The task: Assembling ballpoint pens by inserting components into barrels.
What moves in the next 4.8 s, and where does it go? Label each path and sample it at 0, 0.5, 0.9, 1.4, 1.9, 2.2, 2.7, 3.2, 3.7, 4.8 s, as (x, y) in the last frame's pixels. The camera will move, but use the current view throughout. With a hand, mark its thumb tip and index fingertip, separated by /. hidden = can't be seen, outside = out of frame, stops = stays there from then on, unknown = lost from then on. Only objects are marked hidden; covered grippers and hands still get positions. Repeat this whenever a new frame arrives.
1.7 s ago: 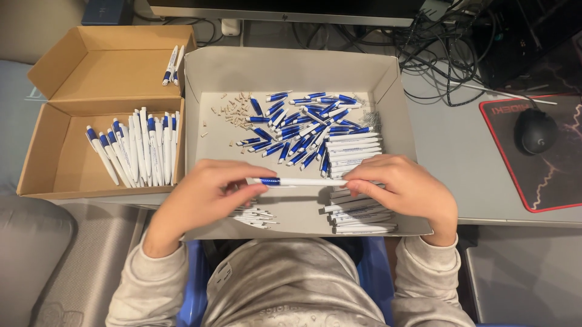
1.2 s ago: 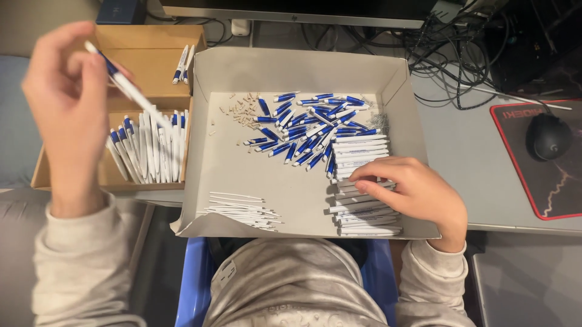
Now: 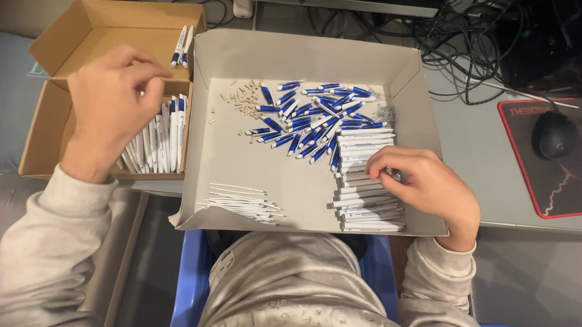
thin white ink refill: hidden hidden hidden hidden (275, 181) (289, 191) (292, 180) (280, 162) (266, 169) (268, 171)
left hand: (148, 74)/(167, 77) (229, 142)/(209, 152) (230, 170)/(228, 177) (224, 175)/(223, 183) (266, 181)/(270, 175) (286, 189)/(288, 186) (288, 178)/(288, 175) (270, 166)/(274, 162) (257, 173)/(251, 172) (258, 174)/(253, 175)
right hand: (380, 173)/(375, 181) (382, 171)/(372, 176) (376, 170)/(369, 169) (372, 168)/(369, 171) (379, 114)/(371, 113) (381, 112)/(379, 110) (374, 110)/(374, 109) (376, 98)/(375, 94) (385, 90)/(375, 96) (387, 83)/(380, 86)

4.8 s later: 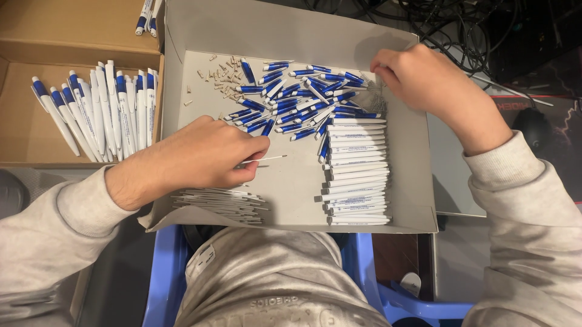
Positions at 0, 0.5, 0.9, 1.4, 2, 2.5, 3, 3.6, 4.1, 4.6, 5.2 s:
thin white ink refill: (257, 160) (268, 149) (278, 151) (284, 156) (275, 140) (271, 139) (254, 143) (260, 141) (270, 148) hidden hidden
small metal spring: hidden (333, 116) (315, 137) (306, 151) (290, 139) (277, 138) (275, 142) (269, 139) (280, 146) hidden hidden
white pen barrel: (359, 121) (359, 121) (359, 121) (359, 121) (359, 121) (357, 126) (357, 123) (357, 108) (326, 158) (318, 156) (308, 154)
left hand: (246, 163)/(240, 163) (260, 155)/(257, 149) (268, 155)/(263, 153) (276, 158)/(282, 155) (275, 143)/(279, 141) (254, 146)/(248, 150) (255, 151)/(255, 140) (242, 152)/(240, 150) (261, 151)/(252, 159) (276, 150)/(272, 157) (292, 109)/(298, 78)
right hand: (386, 69)/(378, 71) (339, 119)/(335, 115) (325, 142)/(322, 138) (315, 154)/(311, 146) (348, 99)/(351, 103) (352, 116)/(353, 123) (352, 119)/(355, 122) (354, 111)/(355, 106) (321, 161)/(318, 153) (317, 160)/(306, 151) (307, 163)/(303, 157)

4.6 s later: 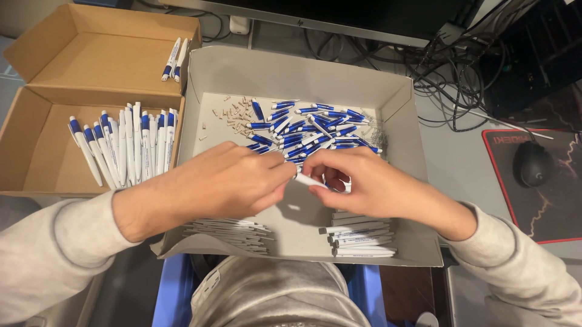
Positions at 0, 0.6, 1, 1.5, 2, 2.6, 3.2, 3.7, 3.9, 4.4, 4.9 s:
white pen barrel: (318, 184) (309, 182) (307, 192) stops
left hand: (279, 179)/(275, 185) (292, 143)/(298, 117) (228, 144)/(226, 139) (226, 144)/(227, 140) (233, 129)/(238, 126) (298, 172)/(305, 176) (295, 180)/(304, 189) (301, 183)/(306, 189) (302, 183)/(307, 190) (301, 180)/(304, 188) (297, 190)/(310, 187)
right hand: (317, 188)/(307, 179) (308, 191)/(304, 185) (309, 198)/(302, 196) (308, 199)/(302, 198) (308, 198)/(299, 197) (307, 197)/(297, 197) (305, 197)/(301, 201) (306, 199)/(300, 198) (306, 198)/(300, 200) stops

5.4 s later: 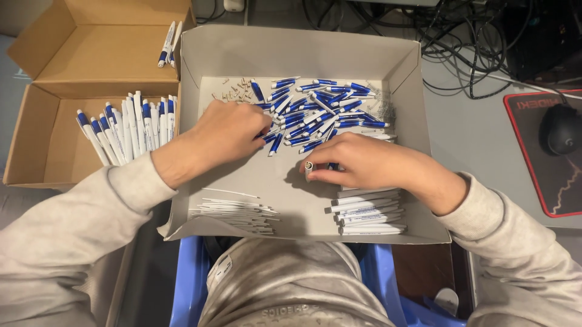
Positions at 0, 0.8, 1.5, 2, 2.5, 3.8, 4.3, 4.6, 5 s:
white pen barrel: (309, 169) (307, 168) (317, 146) (318, 144) (322, 143) (324, 159) (331, 159) (324, 161) (325, 175)
small beige plastic insert: (309, 165) (308, 161) (312, 134) (311, 133) hidden hidden hidden hidden hidden
blue and white pen top: (263, 127) (267, 137) (292, 113) (294, 120) (293, 119) (286, 160) (272, 161) (266, 165) (271, 174)
left hand: (259, 139)/(259, 132) (261, 141)/(259, 130) (283, 114)/(291, 105) (283, 117)/(292, 109) (282, 116)/(290, 110) (280, 162)/(289, 157) (272, 162)/(280, 158) (259, 169)/(271, 161) (265, 176)/(275, 169)
right hand: (307, 175)/(303, 178) (308, 174)/(303, 176) (316, 153)/(322, 157) (320, 150)/(323, 154) (319, 148)/(325, 153) (327, 156)/(321, 160) (334, 173)/(314, 145) (360, 169)/(344, 158) (354, 177)/(338, 176)

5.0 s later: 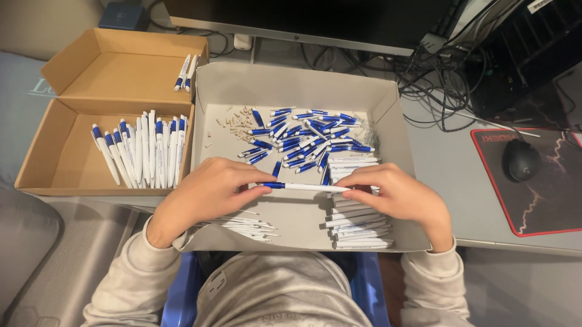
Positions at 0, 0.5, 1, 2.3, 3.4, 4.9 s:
right hand: (345, 190)/(332, 189) (348, 189)/(334, 178) (351, 187)/(342, 186) (353, 183)/(347, 188) stops

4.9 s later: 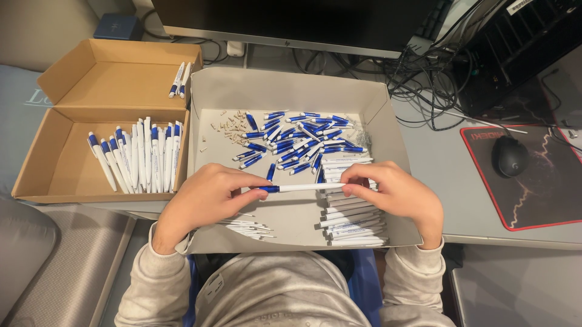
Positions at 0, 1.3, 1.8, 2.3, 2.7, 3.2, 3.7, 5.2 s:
right hand: (346, 187)/(340, 187) (344, 186)/(340, 193) (344, 185)/(340, 193) (342, 187)/(342, 200) (344, 186)/(340, 194) (343, 189)/(340, 200) (343, 190)/(341, 201) (342, 197)/(339, 208)

